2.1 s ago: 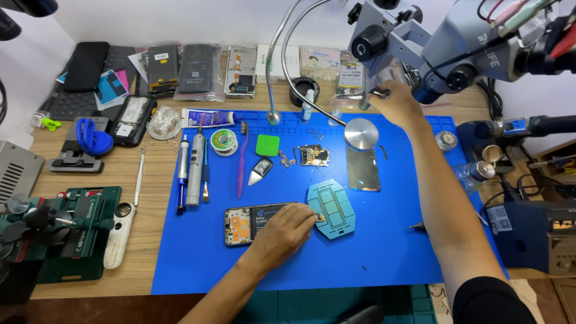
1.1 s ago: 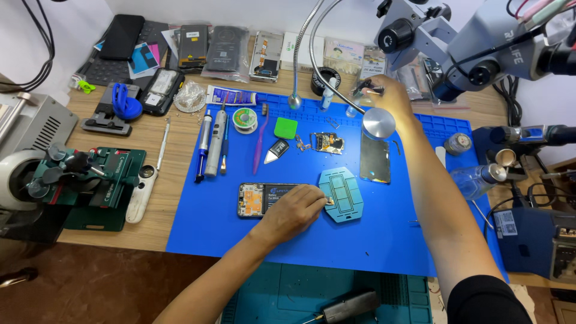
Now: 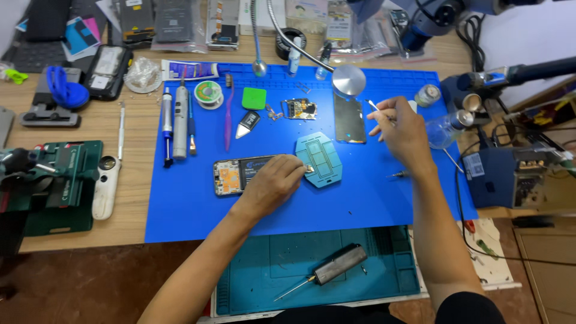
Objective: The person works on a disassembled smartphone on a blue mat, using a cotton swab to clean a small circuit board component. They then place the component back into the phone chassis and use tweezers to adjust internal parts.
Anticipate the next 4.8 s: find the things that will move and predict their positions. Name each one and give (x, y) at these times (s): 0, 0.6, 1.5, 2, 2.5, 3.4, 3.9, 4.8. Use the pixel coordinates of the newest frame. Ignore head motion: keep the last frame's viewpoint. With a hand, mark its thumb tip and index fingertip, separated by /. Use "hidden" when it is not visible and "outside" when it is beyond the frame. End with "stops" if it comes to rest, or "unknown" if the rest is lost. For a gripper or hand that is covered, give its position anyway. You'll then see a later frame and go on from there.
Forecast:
white cotton swab: (379, 111) (482, 123) (468, 127) (352, 163) (320, 168) stops
right hand: (375, 114)/(377, 109) (477, 130)/(474, 125) (476, 133)/(471, 132) (354, 165)/(345, 159) (327, 167)/(323, 165) (325, 171)/(321, 171) stops

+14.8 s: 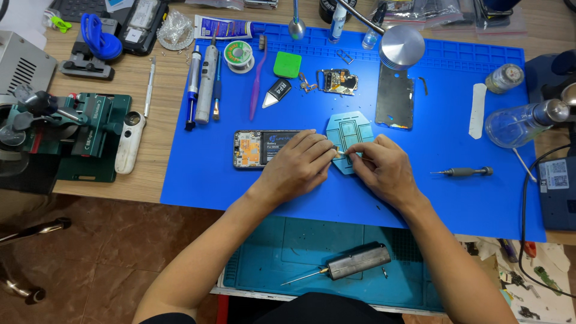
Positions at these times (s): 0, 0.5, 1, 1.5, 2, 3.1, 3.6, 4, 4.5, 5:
white cotton swab: (345, 153) (344, 154) (373, 101) (391, 123) outside outside (574, 124) (570, 121) (566, 120) (573, 112)
phone motherboard: (338, 82) (338, 82) (338, 82) (344, 82) (344, 83) (363, 99) (354, 105) (355, 98) stops
left hand: (330, 160)/(335, 150) (330, 160)/(335, 150) (320, 82)/(318, 69) (339, 89)/(346, 62) (336, 94)/(343, 71) (347, 103)/(362, 88) (339, 106)/(353, 94) (341, 97)/(355, 89) (347, 94)/(369, 76) (344, 90)/(367, 78)
right hand: (352, 155)/(352, 152) (352, 154)/(350, 151) (375, 119)/(367, 116) (397, 139)/(395, 129) outside outside (572, 125)/(574, 126) (574, 126)/(571, 118) stops

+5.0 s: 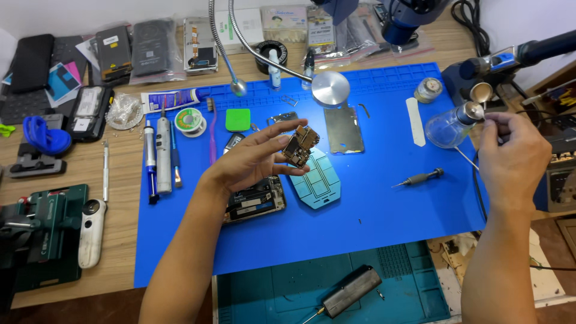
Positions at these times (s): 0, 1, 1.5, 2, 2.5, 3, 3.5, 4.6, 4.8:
white cotton swab: (484, 112) (469, 122) (330, 123) (327, 133) (325, 132) (333, 143) (318, 156) (314, 164) (313, 165)
phone motherboard: (301, 145) (298, 138) (313, 152) (318, 157) (312, 156) (298, 154) (294, 158) stops
left hand: (287, 140)/(307, 123) (285, 138)/(301, 114) (301, 144)/(319, 131) (321, 184)/(318, 129) (317, 176)/(315, 132) (302, 169)/(304, 133) (300, 175)/(299, 142) (299, 180)/(304, 145) (299, 179)/(305, 145)
right hand: (492, 122)/(487, 119) (474, 129)/(472, 116) (302, 166)/(322, 130) (315, 176)/(321, 139) (316, 176)/(316, 140) (334, 151)/(333, 145) (321, 158)/(318, 152) (313, 162)/(315, 162) (312, 162)/(315, 163)

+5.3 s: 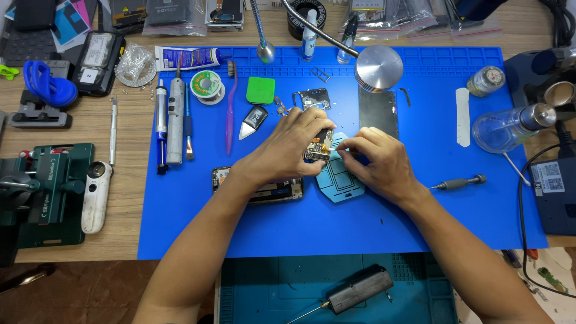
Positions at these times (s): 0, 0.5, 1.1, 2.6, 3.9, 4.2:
white cotton swab: (337, 148) (334, 152) (337, 149) (342, 141) (349, 144) (350, 140)
left hand: (321, 167)/(333, 128) (321, 168)/(332, 130) (323, 169)/(334, 131) (323, 172)/(338, 134) (325, 171)/(340, 103) (326, 170)/(340, 102)
right hand: (340, 148)/(343, 149) (338, 152)/(341, 151) (340, 150)/(341, 150) (346, 143)/(346, 141) (349, 145)/(349, 145) (351, 141)/(351, 141)

